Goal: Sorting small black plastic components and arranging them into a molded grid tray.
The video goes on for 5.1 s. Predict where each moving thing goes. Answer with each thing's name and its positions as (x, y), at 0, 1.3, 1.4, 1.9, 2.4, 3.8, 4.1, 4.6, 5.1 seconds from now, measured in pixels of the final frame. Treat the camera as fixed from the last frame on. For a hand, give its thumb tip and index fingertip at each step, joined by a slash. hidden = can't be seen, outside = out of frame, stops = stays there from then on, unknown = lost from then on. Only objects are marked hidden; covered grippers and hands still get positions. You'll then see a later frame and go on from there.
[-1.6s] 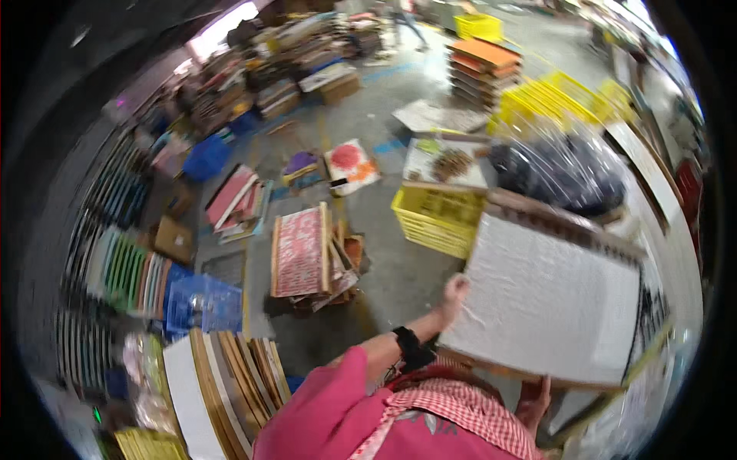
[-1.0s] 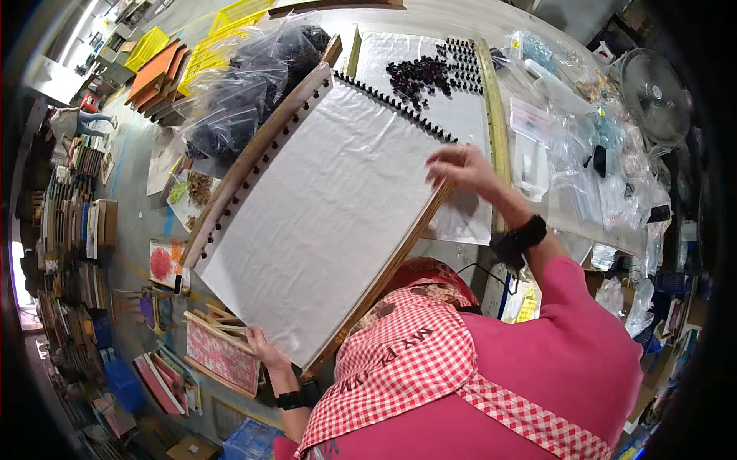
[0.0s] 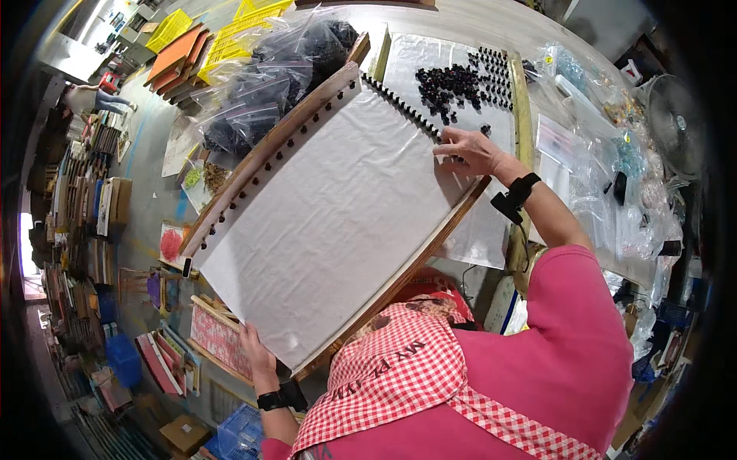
wooden tray with white liner: (332, 221) (326, 223) (328, 221) (326, 222) (323, 220) (326, 221) (324, 215) (317, 186) (357, 145)
handful of small black plastic components: (267, 166) (269, 163) (270, 161) (272, 158) (275, 154) (270, 158) (279, 147) (265, 109) (336, 46)
row of small black plastic components: (405, 110) (398, 103) (394, 100) (394, 95) (388, 85) hidden hidden hidden hidden
left hand: (247, 323)/(248, 313) (242, 317)/(242, 307) (241, 315)/(242, 306) (239, 312)/(239, 301) (237, 307)/(237, 297) (238, 305)/(239, 295) (236, 305)/(237, 294) (209, 304)/(211, 289) (219, 232)/(214, 213)
right hand: (448, 163)/(442, 146) (427, 122)/(428, 103) (404, 127)/(410, 102) (421, 103)/(429, 97) (399, 90)/(409, 92) (426, 116)/(434, 119) (446, 143)/(455, 146) (470, 118)/(468, 124) (529, 125)/(523, 126)

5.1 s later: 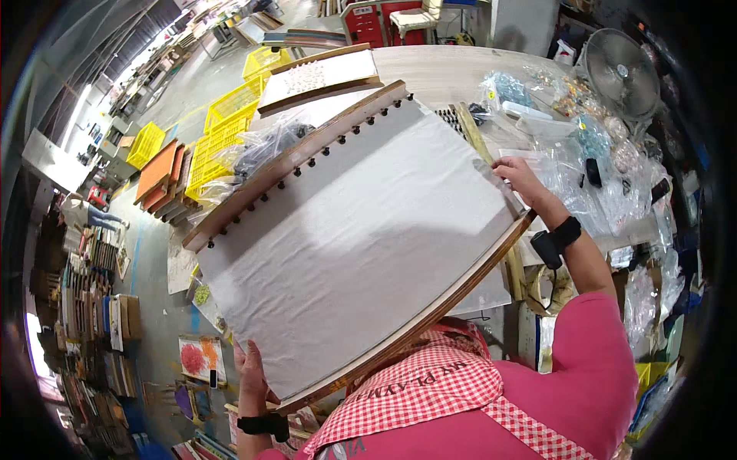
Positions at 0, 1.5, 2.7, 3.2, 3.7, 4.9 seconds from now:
wooden tray with white liner: (351, 242) (329, 266) (342, 253) stops
handful of small black plastic components: (311, 162) (344, 194) (340, 193) (323, 196) (324, 197) (321, 202)
left hand: (250, 345)/(240, 329) (267, 304)/(265, 292) (248, 244)/(244, 228) (267, 227)/(261, 221) (283, 222)/(278, 213) (311, 219)/(299, 202)
right hand: (491, 171)/(487, 173) (432, 155)/(434, 147) (409, 158)/(414, 157) (374, 172)/(382, 168) (365, 179)/(368, 174) (329, 199)/(335, 188)

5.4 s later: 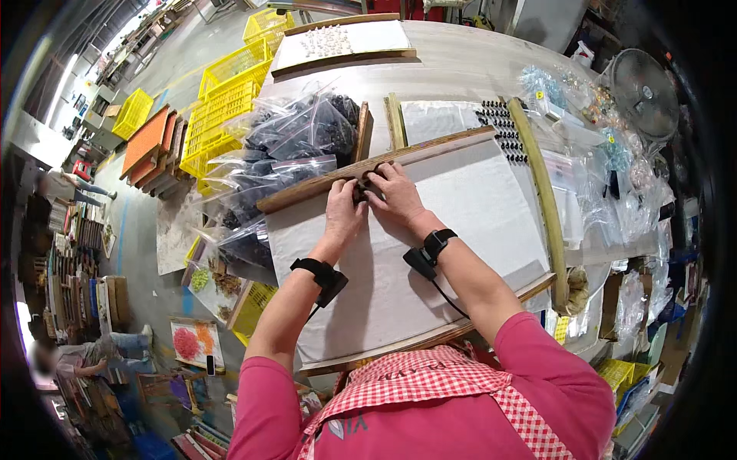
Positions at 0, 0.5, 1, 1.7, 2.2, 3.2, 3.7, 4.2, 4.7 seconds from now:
wooden tray with white liner: (401, 251) (401, 251) (401, 251) (401, 251) (401, 251) (391, 251) (399, 249) (396, 256) (376, 265)
handful of small black plastic components: (364, 189) (373, 194) (379, 187) (392, 192) (381, 197) (444, 167) (476, 153) (561, 152) hidden
left hand: (363, 201)/(356, 180) (368, 209)/(365, 188) (383, 200)/(377, 180) (389, 202)/(384, 177) (374, 214)/(371, 182) (301, 333)/(293, 324) (293, 335)/(286, 323) (272, 341)/(265, 336) (260, 349)/(265, 348)
right hand: (373, 192)/(373, 173) (387, 200)/(381, 187) (386, 187)/(384, 171) (385, 200)/(384, 180) (378, 210)/(374, 190) (405, 198)/(409, 192) (471, 136)/(465, 143) (563, 140)/(559, 142) (523, 138)/(517, 140)

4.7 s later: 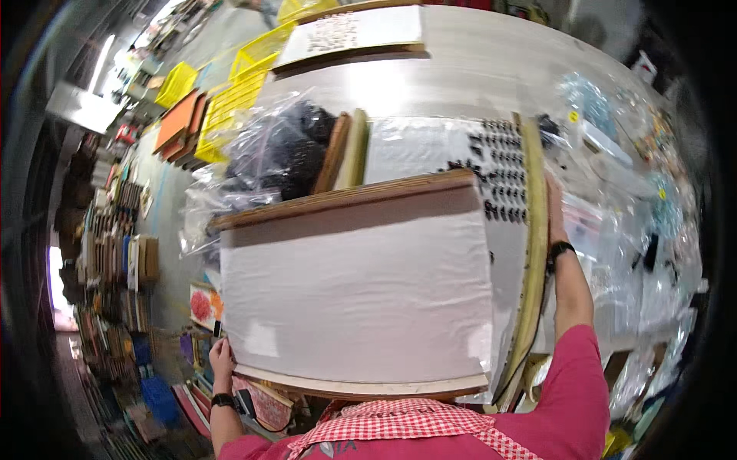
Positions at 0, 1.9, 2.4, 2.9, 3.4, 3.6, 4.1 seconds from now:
wooden tray with white liner: (355, 287) (238, 398) outside outside outside stops
left hand: (229, 335)/(235, 335) (268, 446)/(273, 446) outside outside outside outside outside
right hand: (555, 182)/(549, 181) (302, 266)/(297, 256) (218, 423)/(213, 417) outside outside stops

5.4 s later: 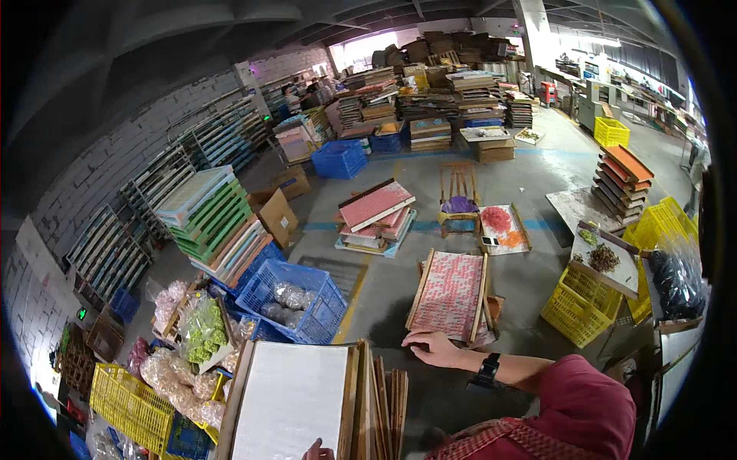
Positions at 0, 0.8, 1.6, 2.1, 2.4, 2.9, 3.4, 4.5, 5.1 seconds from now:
right hand: (415, 349)/(406, 344) (557, 359)/(554, 348) (640, 355)/(642, 346) unknown

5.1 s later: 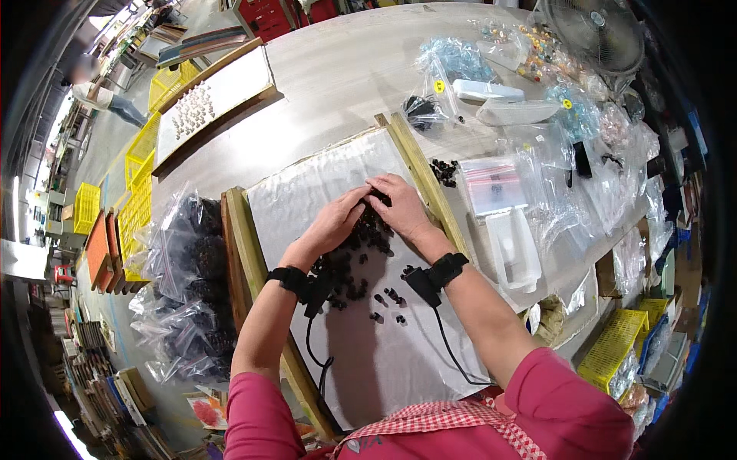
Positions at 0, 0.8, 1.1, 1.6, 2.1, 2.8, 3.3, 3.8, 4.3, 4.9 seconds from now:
large pile of small black plastic components: (359, 236) (352, 237) (347, 245) (336, 252) (353, 251) (358, 261) (367, 281) (353, 262) (360, 283) (363, 291)
left hand: (362, 209)/(369, 187) (351, 240)/(339, 215) (329, 269)/(309, 246) (330, 272)/(310, 254) (322, 237)/(301, 216) (339, 236)/(330, 214) (344, 277)/(340, 255) (353, 272)/(331, 255) (361, 300)/(334, 278) (353, 374)/(353, 359)
right hand: (371, 199)/(371, 182) (370, 237)/(362, 215) (367, 206)/(358, 184) (355, 241)/(344, 222) (380, 223)/(374, 198) (337, 227)/(326, 209) (366, 256)/(354, 238) (366, 263)/(367, 238) (406, 269)/(413, 242) (517, 235)/(526, 218)

